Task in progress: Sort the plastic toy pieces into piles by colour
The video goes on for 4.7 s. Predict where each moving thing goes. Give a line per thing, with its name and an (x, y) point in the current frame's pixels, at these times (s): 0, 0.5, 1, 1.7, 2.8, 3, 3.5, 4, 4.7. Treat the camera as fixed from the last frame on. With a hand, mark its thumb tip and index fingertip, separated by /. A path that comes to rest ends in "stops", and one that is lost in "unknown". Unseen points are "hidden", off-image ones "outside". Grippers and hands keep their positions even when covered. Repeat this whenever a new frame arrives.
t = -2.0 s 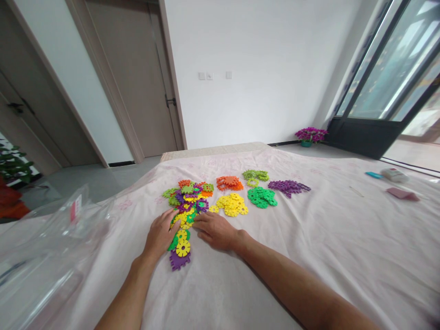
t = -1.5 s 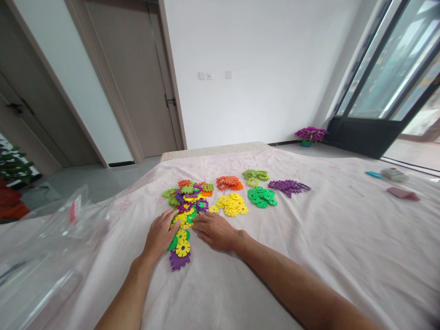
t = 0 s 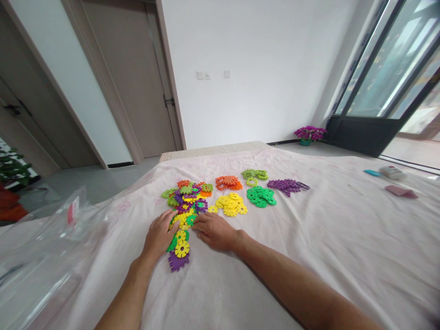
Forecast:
right hand: (198, 235)/(193, 233) (198, 235)/(193, 233) (198, 233)/(190, 223) (193, 235)/(190, 224) (247, 187)/(243, 187) (243, 188)/(239, 188) (208, 220)/(203, 221) (207, 223)/(201, 222) (193, 250)/(182, 250)

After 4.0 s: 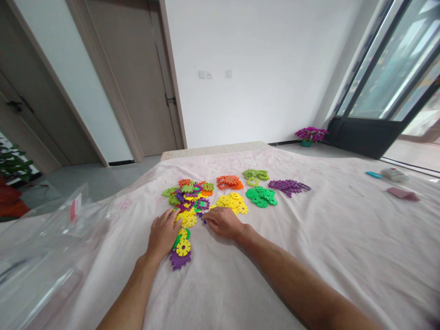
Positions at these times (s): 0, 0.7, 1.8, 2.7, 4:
yellow flower-shaped disc: (184, 247) (183, 248) (186, 235) (192, 229) (193, 229)
right hand: (208, 222)/(202, 221) (194, 248)/(184, 249) (192, 239)/(194, 241) (198, 229)/(192, 227) (199, 229)/(193, 227)

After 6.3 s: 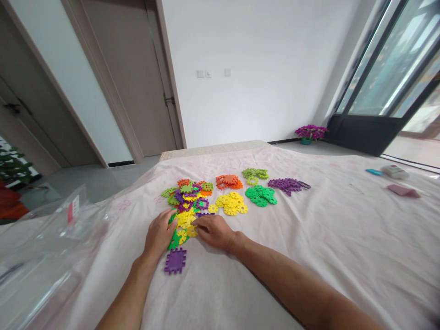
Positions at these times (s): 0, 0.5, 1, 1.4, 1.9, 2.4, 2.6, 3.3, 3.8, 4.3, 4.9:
yellow flower-shaped disc: (192, 230) (192, 230) (192, 230) (204, 210) (228, 190) hidden hidden hidden hidden hidden hidden
purple triangular frame piece: (205, 214) (205, 214) (205, 214) (205, 214) (205, 214) (205, 214) (199, 221) (217, 197) (284, 178) hidden hidden
right hand: (199, 230)/(192, 228) (199, 230)/(192, 228) (199, 231)/(192, 229) (208, 210)/(204, 207) (232, 190)/(229, 187) (212, 212)/(210, 209) (205, 221)/(207, 219) (216, 201)/(217, 197) (277, 183)/(281, 180) (237, 191)/(231, 188) (206, 221)/(202, 214)

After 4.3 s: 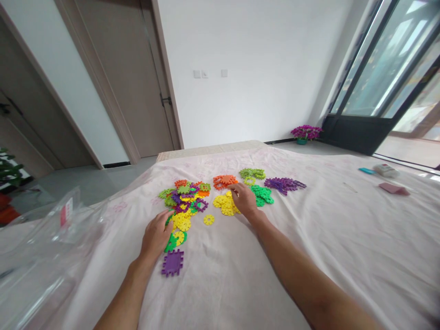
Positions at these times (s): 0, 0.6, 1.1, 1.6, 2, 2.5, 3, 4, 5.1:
purple square frame piece: (201, 205) (201, 210) (206, 202) (266, 177) hidden hidden hidden hidden hidden
yellow flower-shaped disc: (209, 220) (209, 220) (209, 220) (209, 220) (209, 220) (213, 217) (219, 201) hidden hidden
left hand: (170, 221)/(174, 212) (170, 221)/(174, 212) (170, 221)/(174, 212) (170, 221)/(174, 211) (170, 221)/(173, 212) (170, 221)/(174, 212) (170, 221)/(174, 212) (179, 227)/(186, 219) (179, 223)/(185, 219)
right hand: (234, 191)/(228, 188) (203, 222)/(199, 215) (207, 209)/(202, 205) (264, 181)/(264, 176) (258, 185)/(253, 179) (208, 224)/(207, 218) (216, 203)/(218, 202) (208, 217)/(206, 219) (197, 227)/(197, 223)

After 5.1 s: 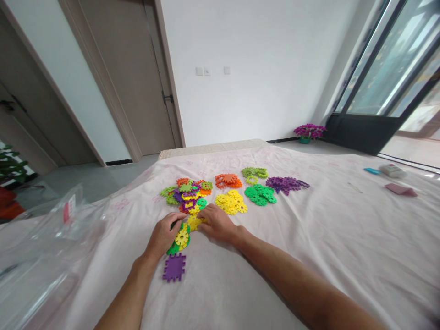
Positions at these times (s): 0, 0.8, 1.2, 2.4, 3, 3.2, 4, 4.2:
yellow flower-shaped disc: (196, 221) (224, 201) hidden hidden hidden hidden hidden hidden
yellow flower-shaped disc: (205, 225) (205, 225) (208, 220) (206, 221) (218, 207) (233, 194) hidden hidden
left hand: (180, 221)/(187, 217) (181, 221)/(187, 217) (180, 221)/(187, 217) (181, 221)/(187, 217) (181, 222)/(188, 218) (181, 222)/(188, 218) (188, 228)/(193, 219) (188, 229)/(194, 221)
right hand: (199, 226)/(199, 221) (220, 199)/(217, 199) (207, 222)/(206, 222) (201, 229)/(199, 224) (218, 200)/(215, 200) (230, 191)/(227, 190) (199, 230)/(197, 221) (198, 231)/(196, 221)

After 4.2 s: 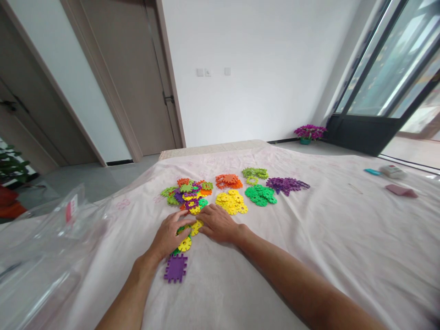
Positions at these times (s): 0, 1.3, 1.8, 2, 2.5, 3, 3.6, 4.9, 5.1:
yellow flower-shaped disc: (197, 225) (201, 226) (229, 195) hidden hidden hidden hidden hidden hidden
yellow flower-shaped disc: (192, 230) (192, 230) (192, 230) (192, 230) (193, 235) (205, 210) hidden hidden hidden
left hand: (189, 229)/(195, 221) (186, 230)/(190, 228) (186, 226)/(190, 227) (187, 226)/(190, 226) (186, 224)/(190, 225) (185, 224)/(190, 225) (182, 220)/(186, 215) (188, 218)/(189, 210) (188, 219)/(190, 211)
right hand: (199, 231)/(197, 222) (202, 233)/(202, 222) (227, 194)/(225, 190) (224, 199)/(220, 196) (194, 245)/(192, 231) (207, 212)/(205, 211) (215, 210)/(207, 210) (198, 229)/(190, 222) (197, 230)/(191, 226)

